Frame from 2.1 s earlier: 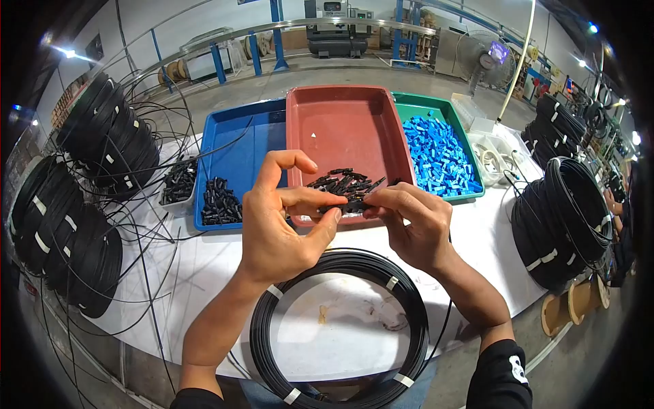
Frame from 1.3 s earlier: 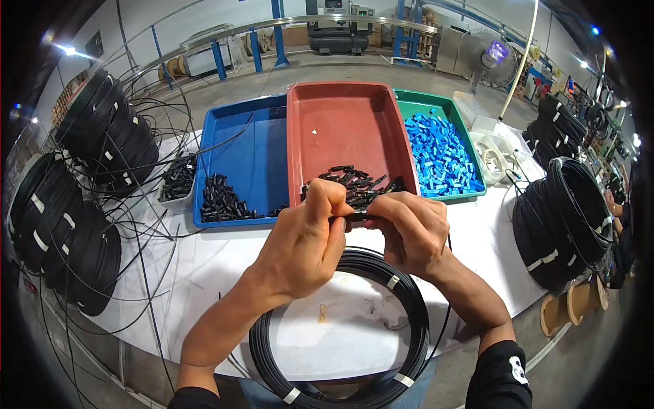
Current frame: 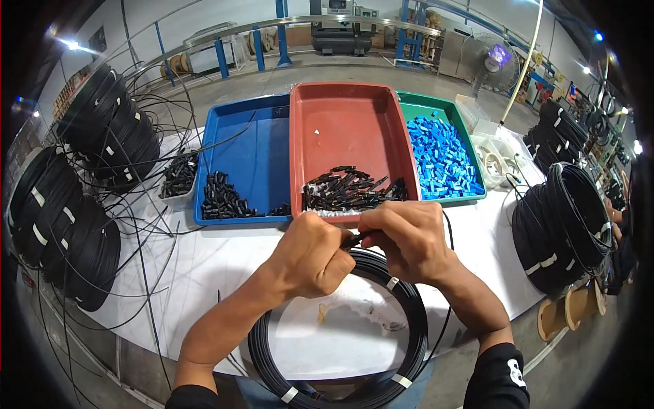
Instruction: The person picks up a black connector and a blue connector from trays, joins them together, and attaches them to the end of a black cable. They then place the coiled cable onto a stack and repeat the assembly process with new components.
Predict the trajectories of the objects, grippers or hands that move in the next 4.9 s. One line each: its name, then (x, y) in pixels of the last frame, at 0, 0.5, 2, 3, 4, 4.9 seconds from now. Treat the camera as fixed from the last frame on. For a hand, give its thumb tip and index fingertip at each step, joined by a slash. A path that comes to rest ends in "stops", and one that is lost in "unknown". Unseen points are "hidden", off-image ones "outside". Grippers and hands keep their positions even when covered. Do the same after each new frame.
black connector: (353, 240) (359, 247) (348, 234) (354, 234) (346, 215) (437, 178)
left hand: (343, 254)/(335, 254) (336, 265)/(331, 250) (336, 246)/(324, 269) (343, 253)/(328, 253) (305, 213)/(317, 201) (359, 211)/(366, 205)
right hand: (367, 238)/(364, 224) (380, 243)/(365, 231) (368, 225)/(362, 220) (370, 234)/(361, 223) (380, 231)/(348, 217) (444, 185)/(432, 179)

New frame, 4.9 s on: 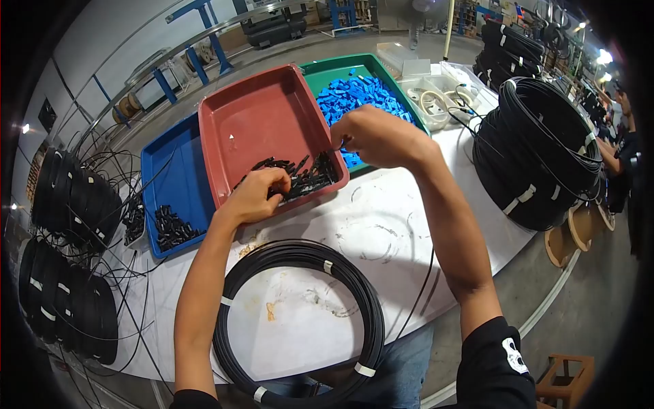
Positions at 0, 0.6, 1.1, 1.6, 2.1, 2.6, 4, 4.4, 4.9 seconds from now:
black connector: (342, 143) (310, 169) (302, 176) (281, 188) (259, 182) (238, 187) (228, 189) (229, 205) (229, 216)
left hand: (279, 202)/(284, 194) (261, 206)/(274, 202) (266, 198)/(268, 189) (248, 183)/(248, 185) (223, 180)/(220, 169) (207, 197)/(209, 181) (214, 194)/(207, 181) (216, 200)/(213, 205) (217, 210)/(217, 218)
right hand: (353, 147)/(337, 146) (331, 168)/(317, 167) (322, 172)/(304, 171) (304, 190)/(282, 185) (274, 184)/(255, 175) (262, 190)/(241, 180) (253, 199)/(232, 190) (246, 217)/(230, 204) (244, 228)/(230, 215)

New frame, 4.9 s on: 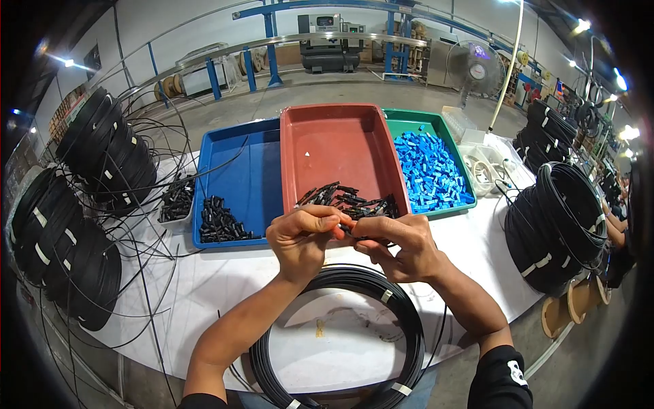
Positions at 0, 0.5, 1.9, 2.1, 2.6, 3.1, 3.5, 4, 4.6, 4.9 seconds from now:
black connector: (347, 230) (347, 226) hidden hidden (298, 278) (315, 261) (356, 220) (364, 218) (357, 225) (362, 236)
blue connector: hidden hidden hidden hidden (413, 160) (410, 144) (319, 183) (324, 210) (325, 226) (336, 238)
left hand: (336, 221)/(332, 229) (341, 225)/(332, 225) (409, 170)/(417, 162) (413, 168)/(420, 156) (422, 163)/(423, 156) (423, 141)/(422, 126) (307, 193)/(323, 169) (305, 214)/(310, 207) (324, 238)/(323, 224) (339, 251)/(336, 229)
right hand: (357, 244)/(352, 230) (365, 237)/(356, 224) (361, 259)/(334, 246) (370, 259)/(355, 250) (362, 259)/(355, 255) (360, 259)/(351, 253) (371, 231)/(367, 217) (365, 226)/(368, 217) (364, 236)/(365, 226) (355, 246)/(357, 233)

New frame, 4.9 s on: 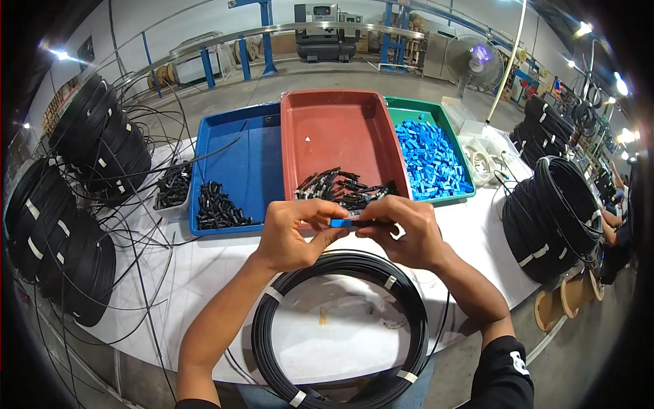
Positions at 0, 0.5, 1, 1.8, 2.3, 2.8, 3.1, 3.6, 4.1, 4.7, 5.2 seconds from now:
coiled black cable: (339, 331) (339, 331) (339, 331) (339, 330) (338, 329) (348, 359) (349, 358) (355, 344) stops
black connector: (363, 223) (356, 236) (362, 245) (156, 347) stops
blue connector: (340, 223) (340, 242) (350, 251) (338, 246) (246, 280) (153, 308) (151, 335) stops
left hand: (347, 235)/(344, 212) (335, 255)/(320, 243) (344, 262)/(331, 256) (226, 350)/(203, 271) (188, 387)/(203, 388) outside/(172, 365) (275, 372)/(265, 336) (314, 362)/(297, 328) (196, 241)/(200, 235) (197, 201)/(209, 197) (200, 187)/(210, 172)
right hand: (363, 230)/(365, 216) (361, 241)/(360, 228) (370, 237)/(371, 235) (356, 256)/(347, 235) outside/(285, 392) outside/(466, 356) (426, 375)/(429, 361) (444, 322)/(465, 299) (373, 247)/(374, 239) (374, 248)/(375, 245) (373, 250)/(374, 247)

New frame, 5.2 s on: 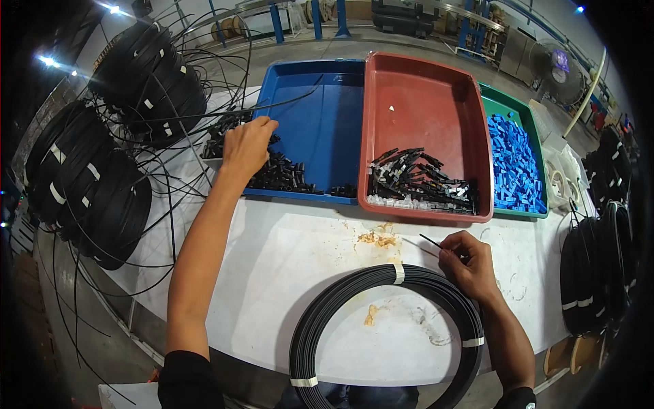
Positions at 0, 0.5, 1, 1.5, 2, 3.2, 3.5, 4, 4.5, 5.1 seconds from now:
coiled black cable: (386, 343) (388, 343) (387, 343) (390, 345) (388, 354) (393, 355) (399, 353) stops
small black connector boot: hidden hidden hidden (275, 134) (377, 198) (398, 212) (423, 239) (424, 249) (435, 263) (464, 258)
left hand: (258, 140)/(273, 125) (259, 136)/(274, 120) (266, 152)/(271, 139) (288, 144)/(286, 123) (389, 209)/(391, 190) (407, 219)/(404, 203) (427, 248)/(430, 237) (426, 252)/(430, 244) (425, 263)/(436, 254) (407, 216)/(417, 203)
right hand: (442, 253)/(444, 250) (443, 253)/(444, 249) (443, 253)/(443, 251) (451, 248)/(451, 242) (462, 233)/(466, 224) (442, 237)/(444, 232) (446, 249)/(446, 243) (447, 259)/(447, 252) (444, 268)/(448, 255) (445, 257)/(446, 245)

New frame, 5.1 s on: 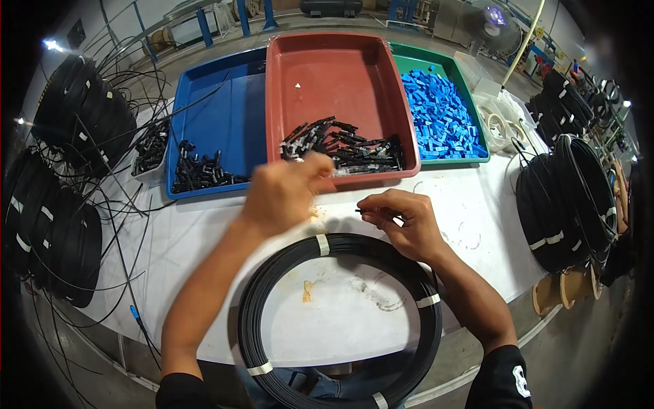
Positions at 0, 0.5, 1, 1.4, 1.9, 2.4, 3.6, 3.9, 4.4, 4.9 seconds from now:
black connector: hidden hidden hidden (329, 148) (339, 131) (330, 115) (340, 134) (345, 143) (362, 166) (367, 173)
left hand: (317, 184)/(322, 169) (321, 161)/(322, 159) (329, 163)/(338, 147) (333, 166)/(336, 138) (339, 131)/(342, 103) (337, 125)/(330, 98) (344, 140)/(323, 98) (346, 147)/(331, 105) (355, 168)/(360, 145) (357, 175)/(367, 153)
right hand: (366, 217)/(365, 205) (379, 211)/(375, 200) (372, 214)/(373, 203) (369, 217)/(371, 207) (372, 218)/(371, 206) (371, 218)/(369, 206) (373, 212)/(373, 204) (375, 210)/(378, 204) (400, 189)/(392, 177) (400, 190)/(395, 182)

